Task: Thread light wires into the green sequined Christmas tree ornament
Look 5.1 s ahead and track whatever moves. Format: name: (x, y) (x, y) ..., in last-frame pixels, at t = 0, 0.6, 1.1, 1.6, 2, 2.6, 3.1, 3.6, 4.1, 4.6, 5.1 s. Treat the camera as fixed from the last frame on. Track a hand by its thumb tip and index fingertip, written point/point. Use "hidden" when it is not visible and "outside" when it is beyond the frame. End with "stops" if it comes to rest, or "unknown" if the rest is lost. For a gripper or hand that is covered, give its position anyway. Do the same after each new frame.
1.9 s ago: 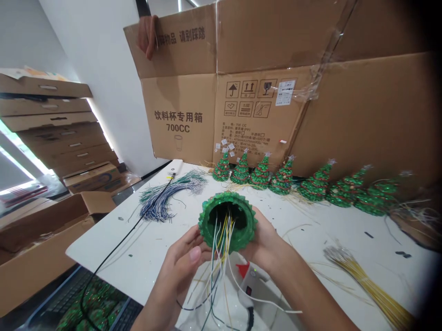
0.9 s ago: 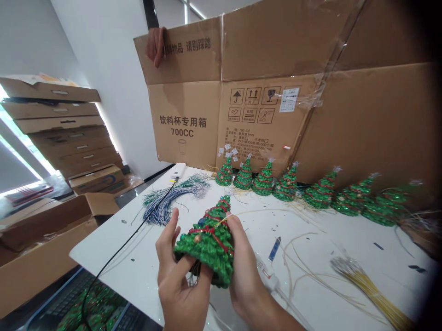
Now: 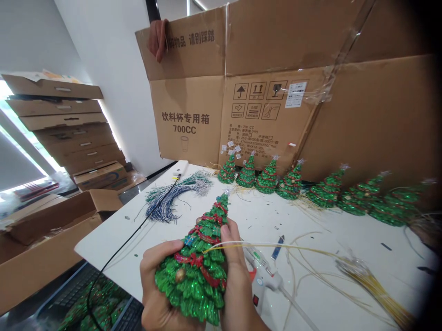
green sequined Christmas tree ornament: (199, 264) (204, 259) (203, 258) (203, 258) (191, 246) (200, 249) (204, 263) (203, 265) (205, 267) (206, 269) (208, 266)
yellow and white light wire: (266, 245) (265, 234) (266, 241) (264, 240) (261, 225) (257, 211) (270, 224) (270, 246) (273, 250) (272, 259) (274, 265)
left hand: (180, 263)/(180, 257) (194, 252)/(189, 245) (192, 251)/(188, 246) (195, 250)/(189, 247) (194, 245)/(181, 239) (203, 244)/(203, 251) (213, 252)/(211, 261) (210, 249)/(208, 255) (213, 250)/(212, 261) (210, 251)/(205, 249) (211, 249)/(205, 243)
right hand: (225, 221)/(218, 215) (226, 222)/(227, 216) (226, 225)/(223, 218) (226, 225)/(229, 217) (217, 224)/(227, 206) (211, 224)/(212, 232) (225, 236)/(218, 242) (224, 240)/(217, 247) (233, 241)/(221, 246) (232, 243)/(218, 248) (234, 240)/(227, 242)

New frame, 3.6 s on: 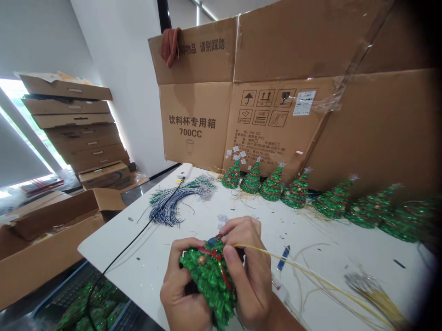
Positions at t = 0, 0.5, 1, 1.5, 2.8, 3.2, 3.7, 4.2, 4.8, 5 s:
green sequined Christmas tree ornament: (211, 274) (214, 277) (214, 278) (216, 275) (210, 272) (210, 270) (227, 306) outside outside outside
yellow and white light wire: (283, 258) (287, 264) (287, 273) (288, 279) (283, 281) (290, 282) (289, 298) outside outside outside
left hand: (217, 257)/(215, 263) (221, 258)/(220, 269) (218, 259)/(212, 256) (218, 257)/(211, 250) (216, 256)/(207, 248) (214, 261)/(215, 261) (217, 306)/outside outside outside outside
right hand: (234, 249)/(226, 256) (244, 251)/(232, 255) (243, 253)/(229, 258) (245, 249)/(238, 251) (231, 250)/(228, 252) (231, 251)/(228, 251) (263, 296)/(262, 280) outside outside outside

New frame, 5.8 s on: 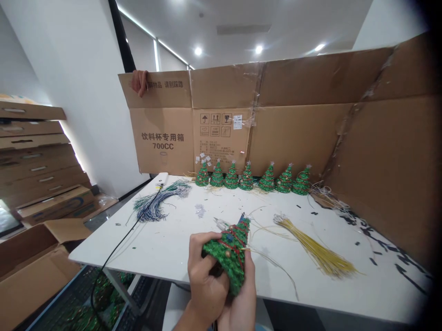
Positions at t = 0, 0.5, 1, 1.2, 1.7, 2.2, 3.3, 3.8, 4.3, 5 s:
yellow and white light wire: (268, 259) (261, 242) (292, 263) (288, 275) (285, 279) (288, 283) (287, 281) (278, 284) (276, 287) (275, 289)
left hand: (225, 255)/(230, 255) (225, 251)/(231, 251) (222, 254)/(231, 258) (222, 254)/(229, 258) (224, 256)/(229, 258) (221, 260)/(228, 266) (227, 260)/(231, 269) (225, 258)/(231, 266) (226, 256)/(232, 261) (226, 257)/(231, 262)
right hand: (247, 248)/(225, 242) (250, 248)/(229, 239) (247, 247)/(231, 237) (246, 249)/(234, 236) (247, 250)/(237, 239) (247, 253)/(238, 238) (254, 251)/(234, 241) (249, 249)/(232, 242) (247, 250)/(237, 242) (247, 249)/(235, 241)

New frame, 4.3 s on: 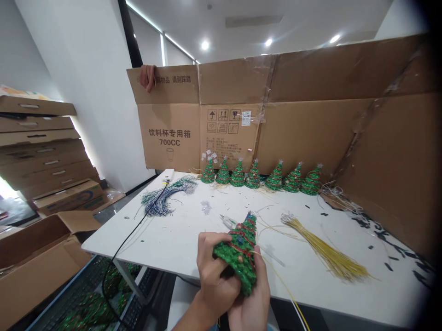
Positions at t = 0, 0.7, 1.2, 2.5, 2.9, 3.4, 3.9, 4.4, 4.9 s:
green sequined Christmas tree ornament: (239, 252) (239, 252) (237, 250) (243, 251) (251, 257) (255, 253) (253, 254) (258, 255) (259, 254)
yellow and white light wire: (285, 288) (284, 290) (256, 267) (295, 284) (298, 292) (302, 294) (276, 306) (306, 297) (307, 299)
left hand: (233, 254)/(240, 259) (233, 254)/(239, 260) (232, 253)/(239, 257) (235, 256)/(242, 256) (241, 261)/(246, 263) (245, 260)/(250, 259) (250, 260)/(251, 255) (246, 261)/(251, 258) (252, 261)/(255, 257)
right hand: (255, 249)/(244, 240) (255, 248)/(242, 239) (254, 244)/(238, 238) (261, 247)/(246, 239) (269, 250)/(250, 240) (274, 251)/(256, 236) unknown

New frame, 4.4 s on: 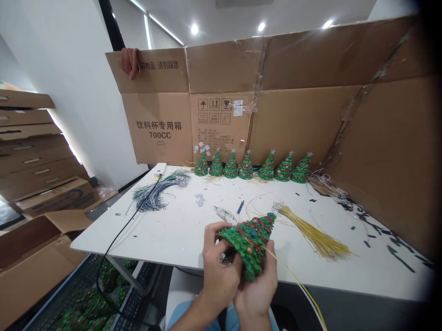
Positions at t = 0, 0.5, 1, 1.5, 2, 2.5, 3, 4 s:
yellow and white light wire: (294, 277) (295, 279) (286, 277) (284, 280) (286, 272) (285, 281) (294, 268) (275, 253)
left hand: (239, 249)/(243, 246) (244, 248)/(247, 245) (243, 244)/(243, 242) (243, 246)/(244, 245) (245, 246)/(244, 238) (242, 249)/(244, 244) (241, 251)/(244, 256) (239, 244)/(239, 244)
right hand: (269, 239)/(251, 228) (268, 238)/(258, 230) (261, 238)/(251, 229) (263, 237)/(254, 226) (263, 237)/(255, 228) (263, 239)/(253, 229) (271, 239)/(259, 226) (269, 235)/(262, 224)

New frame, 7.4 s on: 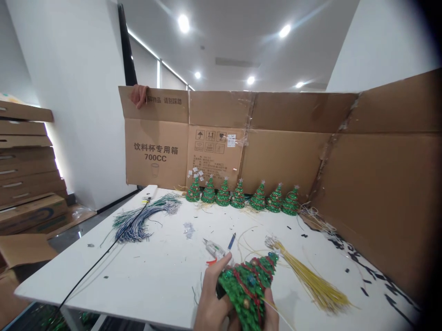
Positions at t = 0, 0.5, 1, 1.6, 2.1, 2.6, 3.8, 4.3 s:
green sequined Christmas tree ornament: (249, 286) (234, 292) (235, 291) (239, 292) (242, 290) (230, 291) (234, 289) (238, 290)
yellow and white light wire: (278, 313) (270, 320) (271, 311) (263, 306) (266, 301) (256, 302) (258, 299) (264, 300)
left hand: (237, 299)/(246, 290) (225, 302)/(232, 288) (229, 300)/(239, 290) (226, 299)/(235, 287) (229, 304)/(241, 301) (221, 304)/(228, 302) stops
right hand: (264, 283)/(256, 269) (254, 288)/(239, 268) (255, 287)/(244, 272) (257, 287)/(245, 272) (260, 284)/(242, 268) (250, 285)/(235, 268) (269, 293)/(237, 270) (276, 294)/(245, 268)

